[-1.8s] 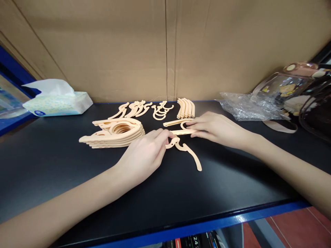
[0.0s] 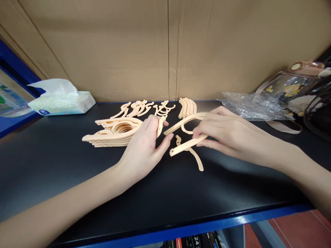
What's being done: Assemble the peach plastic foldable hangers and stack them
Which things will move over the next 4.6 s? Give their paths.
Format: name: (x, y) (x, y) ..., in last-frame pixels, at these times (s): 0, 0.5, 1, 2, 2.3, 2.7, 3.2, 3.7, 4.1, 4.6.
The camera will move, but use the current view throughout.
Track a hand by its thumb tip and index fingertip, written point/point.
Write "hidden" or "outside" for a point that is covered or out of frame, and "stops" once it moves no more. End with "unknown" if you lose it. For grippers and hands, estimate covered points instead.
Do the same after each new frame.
peach curved hanger clip: (161, 126) (163, 129) (162, 129) (167, 133) (170, 138) (171, 141) (170, 143) (169, 147) (169, 148) (166, 149)
left hand: (171, 134)/(167, 130) (168, 137)/(170, 135) (169, 135)/(167, 137) (172, 135)/(165, 145) (173, 140)/(168, 148) (178, 148)/(164, 152) (177, 146)/(164, 154) (172, 148)/(162, 148) (171, 147)/(161, 149) (171, 148)/(159, 153)
right hand: (198, 142)/(197, 142) (195, 145)/(198, 149) (192, 150)/(183, 151) (191, 140)/(184, 143) (191, 140)/(183, 142) (190, 142)/(182, 141) (190, 143)/(181, 143) (190, 145)/(180, 143) (190, 145)/(179, 144) (188, 147)/(178, 144)

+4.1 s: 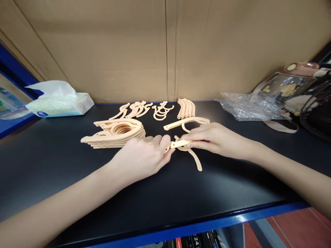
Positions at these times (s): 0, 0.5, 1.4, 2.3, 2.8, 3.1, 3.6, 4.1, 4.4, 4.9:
peach foldable hanger body: (188, 131) (189, 131) (188, 132) (194, 133) (195, 135) (193, 131) (192, 134) (193, 132) (189, 137) (187, 139)
peach curved hanger clip: (168, 148) (165, 149) (166, 153) (166, 137) (166, 128) (176, 126) (183, 133) (191, 142) (189, 150) (182, 145)
left hand: (170, 147)/(160, 150) (169, 148)/(158, 153) (169, 152)/(160, 158) (172, 153)/(173, 152) (172, 154)/(182, 153) (164, 145)/(178, 142) (179, 154)/(182, 148) (174, 154)/(186, 148) (170, 152)/(186, 148) (170, 144)/(165, 148)
right hand: (188, 146)/(177, 144) (186, 147)/(177, 144) (186, 149)/(177, 148) (193, 125)/(191, 127) (198, 124)/(191, 126) (198, 124)/(192, 126) (196, 124)/(196, 129) (197, 126)/(195, 120) (193, 132)/(189, 127) (190, 137)/(189, 128)

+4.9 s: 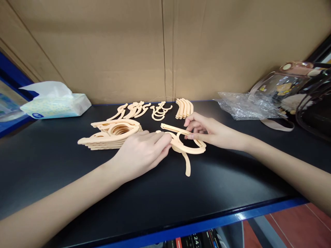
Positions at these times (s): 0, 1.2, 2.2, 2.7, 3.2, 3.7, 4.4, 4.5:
peach foldable hanger body: (185, 138) (167, 146) (172, 149) (177, 150) (176, 142) (175, 139) stops
peach curved hanger clip: (180, 145) hidden (174, 137) hidden hidden hidden hidden hidden
peach curved hanger clip: (187, 158) (180, 160) (201, 143) (200, 139) (192, 137) (197, 134) (195, 136) (194, 137)
left hand: (168, 144)/(163, 148) (164, 142)/(162, 142) (163, 140)/(166, 142) (188, 161)/(180, 152) (182, 150)/(173, 155) (180, 147)/(178, 152) (178, 147)/(181, 147) (178, 148)/(182, 145)
right hand: (188, 137)/(187, 128) (184, 156)/(167, 136) (198, 144)/(193, 153) (196, 143)/(201, 143) (197, 137)/(202, 147) (191, 145)/(204, 145) (186, 141)/(198, 142) (186, 141)/(197, 142)

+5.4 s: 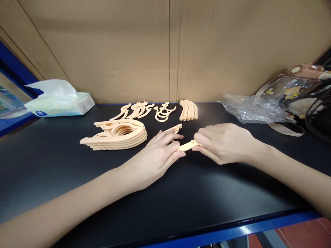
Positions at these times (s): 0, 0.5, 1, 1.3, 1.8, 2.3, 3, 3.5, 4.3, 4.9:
peach foldable hanger body: (179, 143) (180, 144) (181, 145) (181, 145) (176, 150) (175, 152) (177, 149) (177, 148) (189, 153) (184, 138)
peach curved hanger clip: (176, 130) (177, 131) (177, 132) (177, 133) (171, 128) (170, 127) (173, 129) (174, 139) (177, 156) (174, 144)
peach curved hanger clip: (199, 144) (204, 145) (206, 147) (206, 148) (208, 149) (187, 152) (185, 160) (185, 155) (181, 144) (175, 132)
left hand: (184, 153)/(186, 154) (184, 155)/(182, 159) (183, 157)/(180, 161) (183, 157)/(180, 161) (168, 150)/(178, 141) (172, 144)/(177, 139) (171, 142)/(179, 138) (163, 144)/(180, 138) (183, 169)/(184, 138) (184, 154)/(179, 128)
right hand: (194, 148)/(202, 144) (195, 150)/(204, 151) (196, 150)/(206, 152) (197, 152)/(206, 155) (208, 159)/(204, 160) (199, 166)/(206, 168) (203, 160)/(186, 163) (194, 144)/(194, 147) (191, 150)/(182, 146) (195, 133)/(198, 136)

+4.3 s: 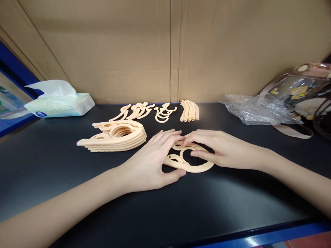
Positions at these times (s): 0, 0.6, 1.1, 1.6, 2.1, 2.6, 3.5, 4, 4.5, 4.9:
peach foldable hanger body: (189, 156) (185, 140) (185, 141) (185, 143) (150, 120) (112, 127) (115, 130) stops
peach curved hanger clip: (177, 159) (174, 146) (174, 147) (173, 149) (129, 125) (95, 133) (99, 135) stops
peach curved hanger clip: (181, 147) (175, 133) (175, 133) (174, 135) (134, 112) hidden hidden hidden hidden hidden
left hand: (183, 172)/(185, 139) (185, 157)/(179, 130) (184, 159)/(179, 129) (183, 162)/(183, 130) (148, 137)/(154, 105) (106, 137)/(111, 114) (110, 140)/(120, 119) (107, 143)/(113, 114) (108, 141)/(117, 116) (106, 140)/(116, 117)
right hand: (192, 153)/(183, 149) (196, 135)/(199, 138) (196, 136)/(208, 144) (197, 139)/(205, 146) (203, 132)/(199, 142) (194, 148)/(187, 142) stops

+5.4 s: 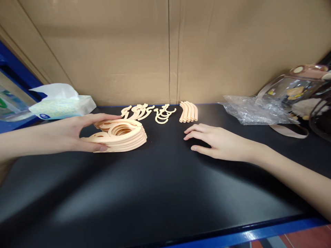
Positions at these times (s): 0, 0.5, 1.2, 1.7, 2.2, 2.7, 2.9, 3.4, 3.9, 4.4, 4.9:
left hand: (110, 143)/(118, 119) (110, 143)/(117, 117) (113, 142)/(118, 116) (114, 139)/(120, 116) (117, 144)/(124, 117) (118, 142)/(122, 115) (119, 142)/(122, 116) (119, 143)/(123, 116) (117, 143)/(122, 116) (119, 143)/(124, 111) (178, 185)/(196, 159)

